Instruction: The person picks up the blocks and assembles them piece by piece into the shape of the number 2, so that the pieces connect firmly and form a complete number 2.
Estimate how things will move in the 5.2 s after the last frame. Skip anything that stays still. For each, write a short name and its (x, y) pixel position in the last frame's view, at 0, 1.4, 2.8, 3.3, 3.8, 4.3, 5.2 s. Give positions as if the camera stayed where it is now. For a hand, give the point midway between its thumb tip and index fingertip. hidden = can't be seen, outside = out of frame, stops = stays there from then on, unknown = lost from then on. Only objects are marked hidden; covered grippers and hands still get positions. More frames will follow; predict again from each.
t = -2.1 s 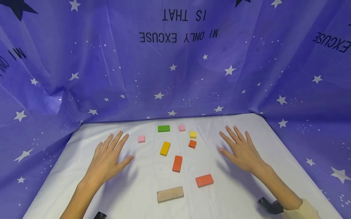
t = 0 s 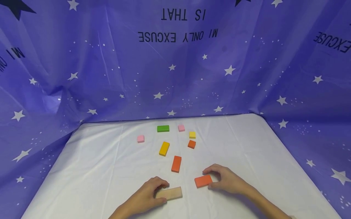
long natural wood block: (169, 194) (173, 183) stops
orange rectangular block: (203, 181) (204, 181) (193, 181) stops
left hand: (167, 195) (172, 185) (172, 185) (172, 185) (172, 185) (172, 185) (163, 160)
right hand: (205, 182) (204, 182) (187, 185) (184, 185) stops

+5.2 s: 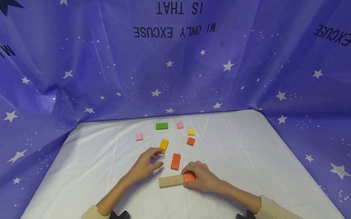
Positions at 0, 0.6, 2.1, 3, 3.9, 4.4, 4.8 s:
yellow rectangular block: (163, 146) (163, 146) (162, 162) (164, 169) stops
left hand: (162, 158) (161, 146) (161, 163) (164, 170) stops

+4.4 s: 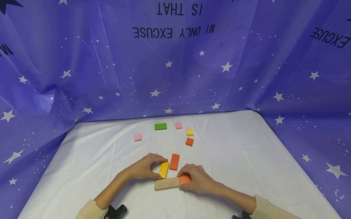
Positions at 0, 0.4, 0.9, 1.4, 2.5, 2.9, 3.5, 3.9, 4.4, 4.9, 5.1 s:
orange rectangular block: (174, 162) (174, 162) (174, 162) (174, 162) (174, 162) (174, 162) (174, 159) (174, 158) (173, 155) (170, 155) (169, 155)
left hand: (164, 171) (164, 169) (163, 175) (163, 182) stops
right hand: (178, 185) (178, 185) (178, 185) (178, 185) (178, 163) (176, 163) (175, 161) (175, 160) (174, 157) (171, 157) (170, 157)

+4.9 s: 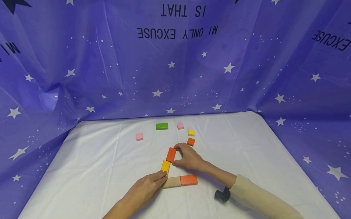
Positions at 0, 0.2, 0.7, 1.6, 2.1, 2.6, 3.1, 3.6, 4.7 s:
small orange square block: (191, 141) (191, 141) (191, 141) (191, 141) (191, 141) (191, 141) (191, 141) (191, 141) (175, 141)
right hand: (172, 157) (172, 157) (171, 156) (173, 154) (186, 142) (193, 142) (192, 143) (191, 143) (175, 142)

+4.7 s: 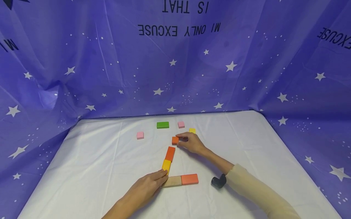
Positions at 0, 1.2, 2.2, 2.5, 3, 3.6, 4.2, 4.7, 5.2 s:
right hand: (176, 141) (173, 143) (173, 144) (173, 144) (173, 144) (175, 143) (189, 131) (193, 132) (193, 132)

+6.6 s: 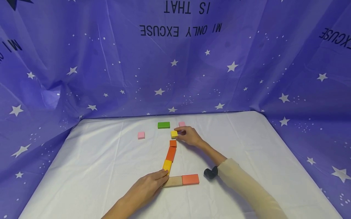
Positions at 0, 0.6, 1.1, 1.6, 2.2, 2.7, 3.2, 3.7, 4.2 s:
right hand: (174, 135) (173, 136) (173, 136) (173, 136) (172, 136) (172, 136) (173, 137) (173, 134) (181, 125)

